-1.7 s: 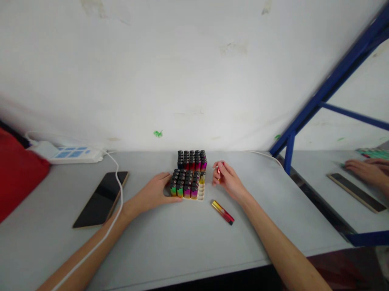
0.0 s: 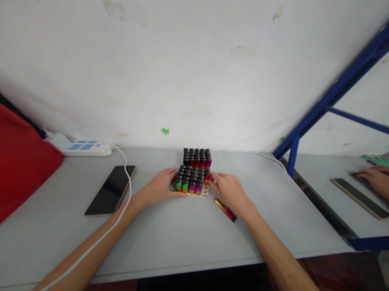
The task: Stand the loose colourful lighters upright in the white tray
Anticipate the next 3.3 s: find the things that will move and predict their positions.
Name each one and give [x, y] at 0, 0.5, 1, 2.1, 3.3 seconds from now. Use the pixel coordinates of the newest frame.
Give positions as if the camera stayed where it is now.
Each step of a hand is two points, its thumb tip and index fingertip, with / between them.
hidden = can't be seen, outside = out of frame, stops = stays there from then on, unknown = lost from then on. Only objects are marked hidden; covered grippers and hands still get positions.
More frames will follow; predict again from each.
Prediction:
red and yellow lighter: [226, 210] [235, 206] [228, 165] [220, 177] [209, 178]
left hand: [187, 195]/[182, 182] [188, 195]/[183, 182] [190, 192]/[184, 180] [190, 191]/[183, 181] [193, 187]/[185, 184]
right hand: [207, 180]/[211, 182] [238, 211]/[237, 208] [227, 156]/[222, 162] [216, 171]/[220, 177] [203, 187]/[210, 184]

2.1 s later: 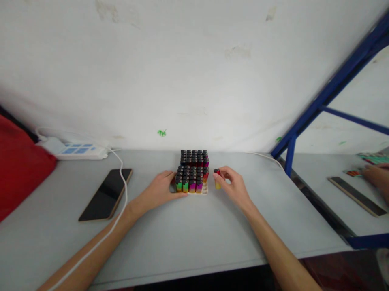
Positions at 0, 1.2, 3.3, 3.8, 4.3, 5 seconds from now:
red and yellow lighter: [217, 179] [206, 180] stops
smartphone in a tan case: [107, 194] [107, 194] hidden hidden [33, 182] [97, 159]
right hand: [213, 173]/[218, 178] [201, 189]/[207, 186] [226, 157]/[217, 161] [223, 159]/[216, 163] [221, 160]/[214, 164] [220, 159]/[214, 164]

